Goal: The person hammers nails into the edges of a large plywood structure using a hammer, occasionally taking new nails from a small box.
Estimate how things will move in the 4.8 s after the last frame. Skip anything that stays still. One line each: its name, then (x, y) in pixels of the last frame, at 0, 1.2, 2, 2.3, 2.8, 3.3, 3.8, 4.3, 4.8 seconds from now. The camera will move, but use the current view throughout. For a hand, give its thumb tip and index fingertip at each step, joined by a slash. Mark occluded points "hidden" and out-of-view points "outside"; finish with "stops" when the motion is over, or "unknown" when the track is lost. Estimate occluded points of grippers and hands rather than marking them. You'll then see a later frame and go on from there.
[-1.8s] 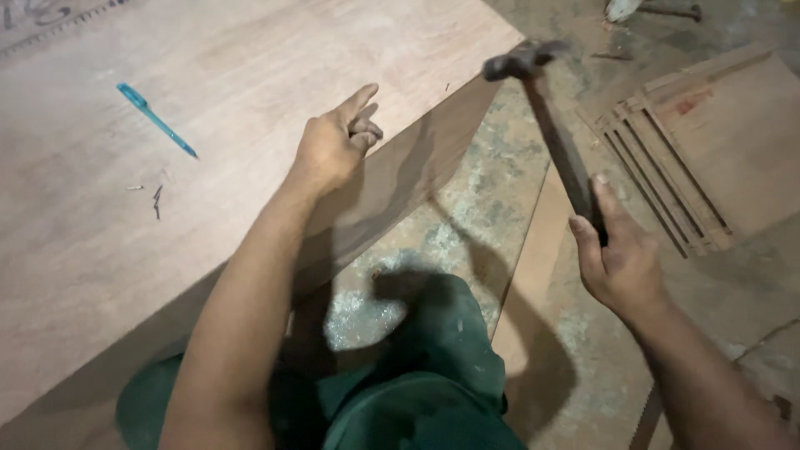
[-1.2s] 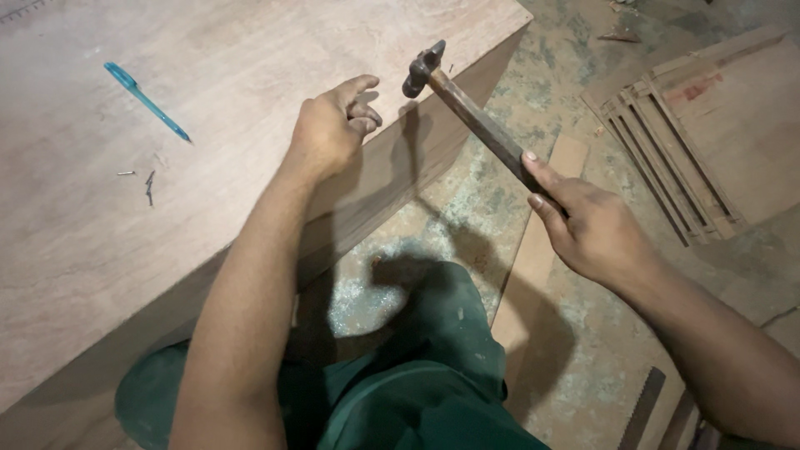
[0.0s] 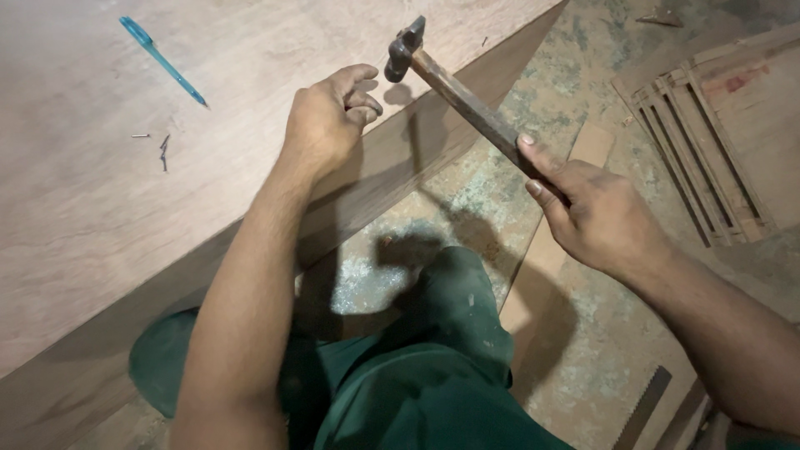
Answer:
wooden-handled hammer: (469, 108) (519, 117) (504, 193) (507, 189) (496, 189) (459, 150) (354, 161) (330, 165) (327, 170)
small metal nail: (165, 143) hidden hidden hidden (108, 161) (235, 194) (243, 197) (245, 193) (247, 191)
left hand: (364, 107)/(371, 72) (191, 138)/(130, 103) (142, 186)/(125, 176) (132, 166)/(120, 162) (108, 161)/(102, 148) (234, 194)/(230, 186) (239, 200)/(193, 128) stops
right hand: (528, 192)/(521, 137) (543, 197)/(556, 141) (511, 252)/(525, 212) (511, 250)/(526, 209) (503, 248)/(518, 205) (498, 218)/(501, 167) (453, 222)/(415, 182) (430, 222)/(389, 177) (424, 226)/(377, 188)

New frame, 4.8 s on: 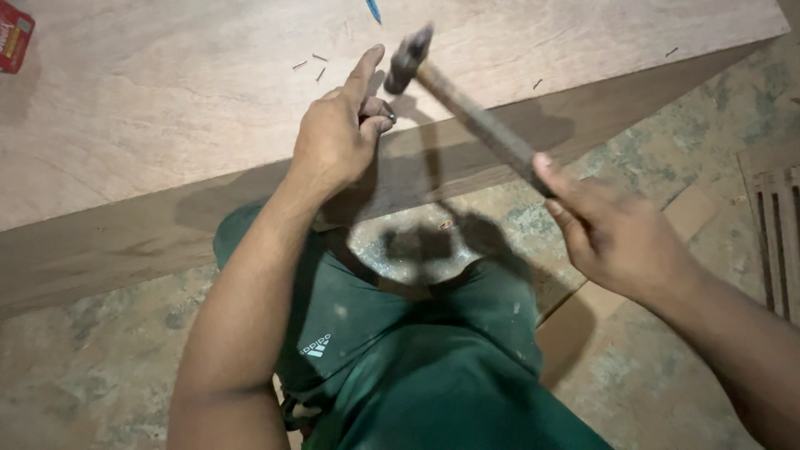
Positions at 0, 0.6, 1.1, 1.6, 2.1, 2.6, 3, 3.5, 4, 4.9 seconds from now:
wooden-handled hammer: (481, 122) (517, 133) (613, 156) (593, 124) (425, 133) (317, 142) (287, 154) (288, 148) (292, 158) (486, 10)
small metal nail: (300, 64) hidden hidden (80, 113) (211, 169) (219, 169) (218, 163) (221, 162) (224, 163) (228, 167)
small metal nail: (320, 74) (320, 74) (320, 74) (320, 74) (320, 74) (320, 74) (320, 74) (320, 74) (320, 74) (225, 114)
left hand: (379, 124)/(374, 48) (333, 94)/(331, 50) (262, 63)/(256, 49) (90, 130)/(87, 109) (205, 171)/(161, 101) (214, 169)/(158, 102) (216, 166)/(167, 102) (217, 167)/(170, 105) (210, 168)/(172, 107) (317, 79)/(316, 76)
right hand: (550, 210)/(526, 156) (572, 217)/(577, 153) (600, 236)/(613, 181) (571, 208)/(575, 209) (477, 212)/(485, 169) (419, 201)/(375, 150) (388, 204)/(341, 157) (387, 201)/(341, 152) (389, 200)/(345, 155) (480, 50)/(472, 64)

